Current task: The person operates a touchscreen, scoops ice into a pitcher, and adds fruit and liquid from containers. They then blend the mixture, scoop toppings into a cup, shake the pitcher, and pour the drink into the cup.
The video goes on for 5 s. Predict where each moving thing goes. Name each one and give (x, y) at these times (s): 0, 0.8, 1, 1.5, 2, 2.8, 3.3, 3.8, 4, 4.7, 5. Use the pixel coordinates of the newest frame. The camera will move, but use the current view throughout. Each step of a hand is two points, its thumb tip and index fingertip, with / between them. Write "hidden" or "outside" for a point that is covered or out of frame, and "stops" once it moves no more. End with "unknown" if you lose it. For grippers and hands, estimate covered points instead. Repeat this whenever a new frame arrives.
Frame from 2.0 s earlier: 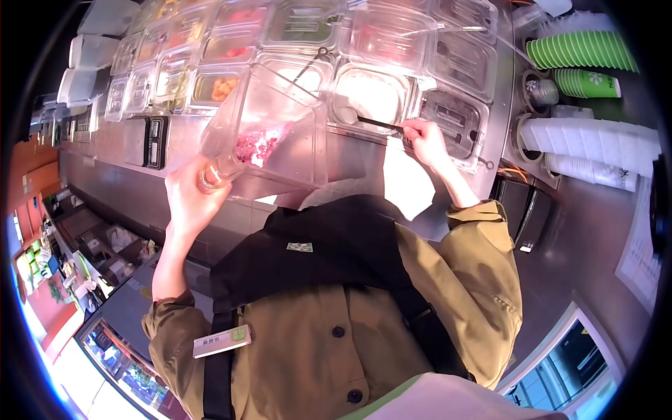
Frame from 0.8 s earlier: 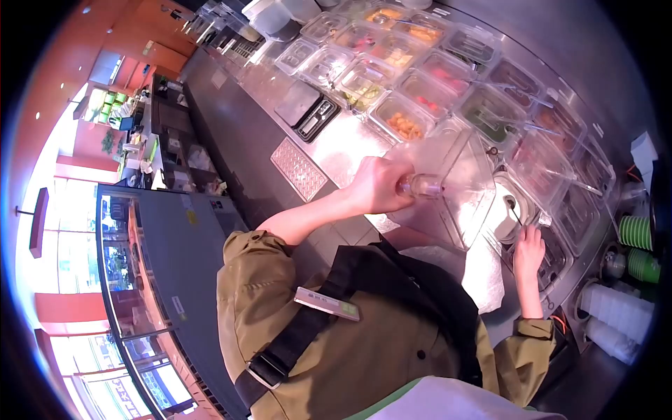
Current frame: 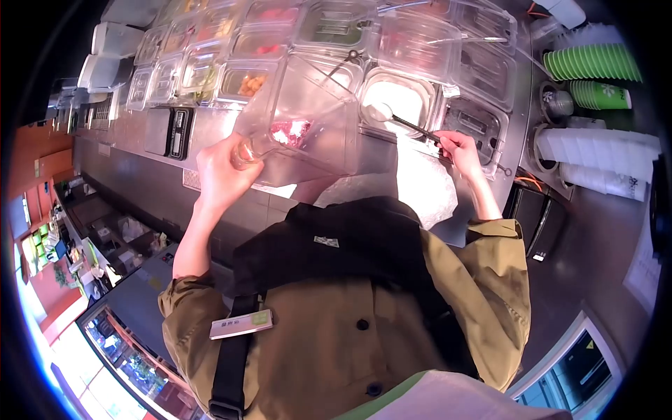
clear blender pitcher: (299, 124) (300, 125) (265, 131) (161, 223) (117, 245) (75, 207) (61, 179) (62, 141) (63, 136) (63, 127) (64, 126)
black-handled measuring spoon: (410, 125) (429, 127) (411, 128) (411, 128) hidden hidden hidden hidden hidden hidden hidden
clear plastic container lid: (418, 44) (418, 44) (418, 44) (416, 61) hidden hidden hidden hidden hidden hidden hidden
clear shaker cup with beige contents: hidden hidden hidden hidden (61, 154) (76, 113) (59, 132) (59, 120) (60, 118) hidden hidden
metal ice scoop: hidden hidden hidden hidden hidden hidden hidden hidden hidden (101, 112) (108, 91)
left hand: (254, 159)/(246, 149) (245, 163)/(236, 156) (217, 184)/(209, 179) (165, 268)/(165, 270) (136, 266)/(135, 272) (84, 222)/(84, 225) (67, 190)/(67, 193) (65, 152)/(64, 154) (65, 146)/(65, 148) (66, 134)/(63, 138) (95, 178)/(97, 180)
right hand: (442, 138)/(434, 134) (465, 148)/(461, 141) (439, 113)/(448, 97) (418, 78)/(417, 65) (143, 127)/(143, 112) (80, 102)/(79, 89) (59, 121)/(57, 111) (59, 120)/(56, 110) (59, 119)/(57, 107) (101, 114)/(103, 110) (107, 91)/(110, 89)

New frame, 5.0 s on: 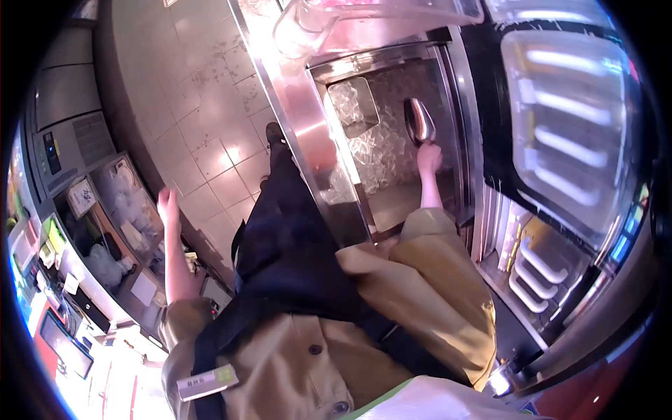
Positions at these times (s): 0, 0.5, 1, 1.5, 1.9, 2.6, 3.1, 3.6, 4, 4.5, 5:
clear blender pitcher: (373, 19) (373, 19) (373, 19) (373, 19) (373, 19) (340, 24) outside stops
metal ice scoop: (419, 122) (391, 105) (484, 149) (565, 140) (387, 150) (392, 154) (528, 99) (510, 7) (486, 109) hidden hidden
left hand: (171, 188)/(169, 186) (188, 268)/(192, 269) (189, 213)/(189, 213) (210, 249)/(212, 249) (159, 191)/(145, 176) (285, 25)/outside (189, 262)/(192, 265) (163, 179)/(160, 167) (227, 99)/(226, 95) (214, 252)/(217, 253) (170, 52)/(174, 49)
right hand: (427, 141)/(427, 146) (386, 111)/(384, 118) (497, 160)/(482, 161) (593, 140)/(584, 142) (393, 150)/(393, 151) (418, 161)/(414, 161) (559, 114)/(541, 119) (549, 42)/(527, 47) (497, 131)/(481, 125) (377, 15)/(371, 19) (173, 7)/(177, 13)

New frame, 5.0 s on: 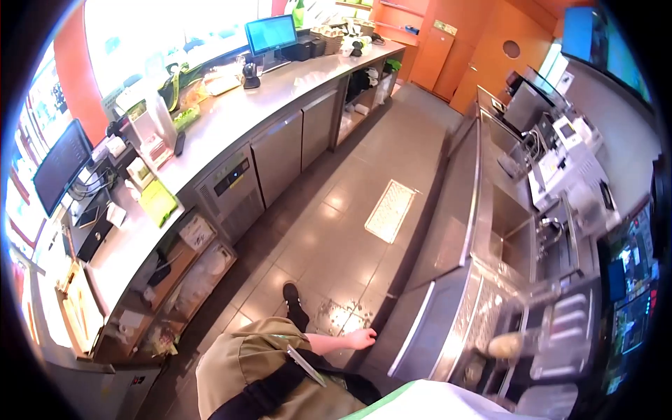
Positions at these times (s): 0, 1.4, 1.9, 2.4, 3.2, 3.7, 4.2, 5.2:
clear blender pitcher: (467, 417) (467, 417) (467, 417) (467, 417) (467, 417) (467, 417) (463, 419) (448, 387)
left hand: (373, 340)/(373, 338) (290, 160)/(291, 166) (282, 159)/(281, 166) (287, 172)/(289, 178) (302, 288)/(296, 290) outside outside (423, 385)/(422, 382)
right hand: (403, 319)/(398, 322) (288, 32)/(290, 31) (292, 78)/(286, 81) (286, 90)/(282, 92) (276, 200)/(276, 199) (230, 412)/(227, 407) outside outside

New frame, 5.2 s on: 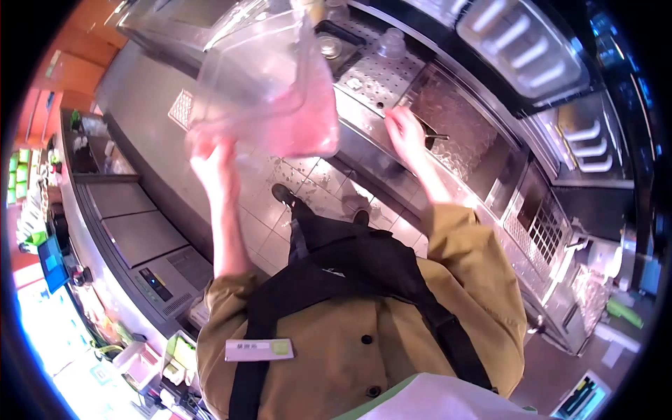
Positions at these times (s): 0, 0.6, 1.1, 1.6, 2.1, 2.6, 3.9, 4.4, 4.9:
clear blender pitcher: (271, 92) (123, 120) (106, 65) (113, 21) (126, 9) (132, 5) hidden hidden hidden
black square pitcher lid: (334, 47) (224, 63) (115, 48) (131, 5) (129, 2) outside hidden hidden hidden
left hand: (231, 136)/(224, 139) (130, 152)/(127, 154) (112, 75)/(108, 79) (115, 26)/(114, 28) (121, 27)/(128, 20) unknown
right hand: (388, 121)/(388, 115) (213, 68)/(209, 48) (114, 53)/(109, 49) (122, 6)/outside outside (130, 18)/(130, 17) unknown

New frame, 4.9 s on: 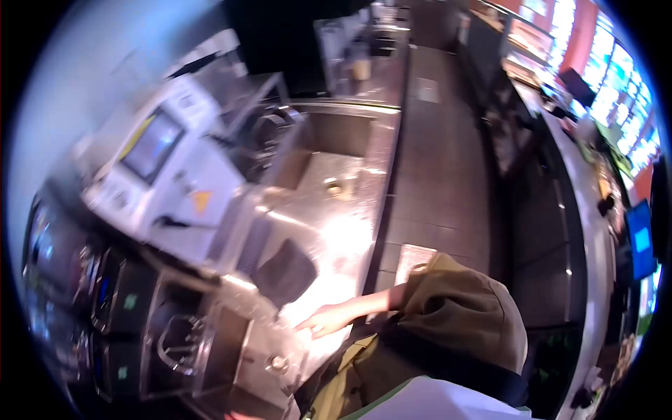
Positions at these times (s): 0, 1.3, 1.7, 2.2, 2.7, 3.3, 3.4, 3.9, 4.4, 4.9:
left hand: (225, 401)/(217, 401) (470, 62)/(471, 63) (436, 39)/(434, 38) (432, 20)/(430, 20) (401, 2)/(399, 2) outside outside (382, 4)/(380, 4) stops
right hand: (314, 332)/(296, 323) (488, 114)/(488, 117) (462, 65)/(462, 67) (463, 55)/(464, 57) (421, 12)/(421, 13) (410, 10)/(410, 10) stops

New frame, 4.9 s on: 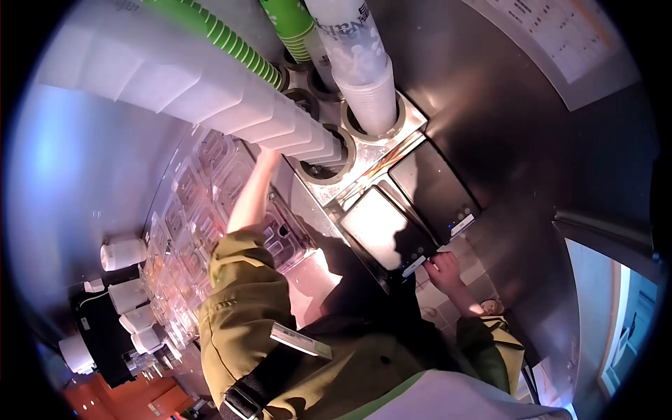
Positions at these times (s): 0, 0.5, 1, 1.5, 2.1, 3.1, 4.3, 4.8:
clear plastic cup: hidden hidden hidden hidden (208, 180) (355, 355) hidden (239, 356)
white and green order label: hidden hidden hidden hidden (411, 280) (363, 350) hidden hidden
white paper label strip: hidden hidden hidden hidden hidden hidden (421, 287) (494, 309)
left hand: (284, 118)/(272, 103) (279, 119)/(265, 105) (274, 97)/(258, 85) (276, 96)/(255, 91) (195, 203)/(199, 198) (332, 338)/(338, 322) (290, 119)/(258, 80) (315, 34)/(309, 33)

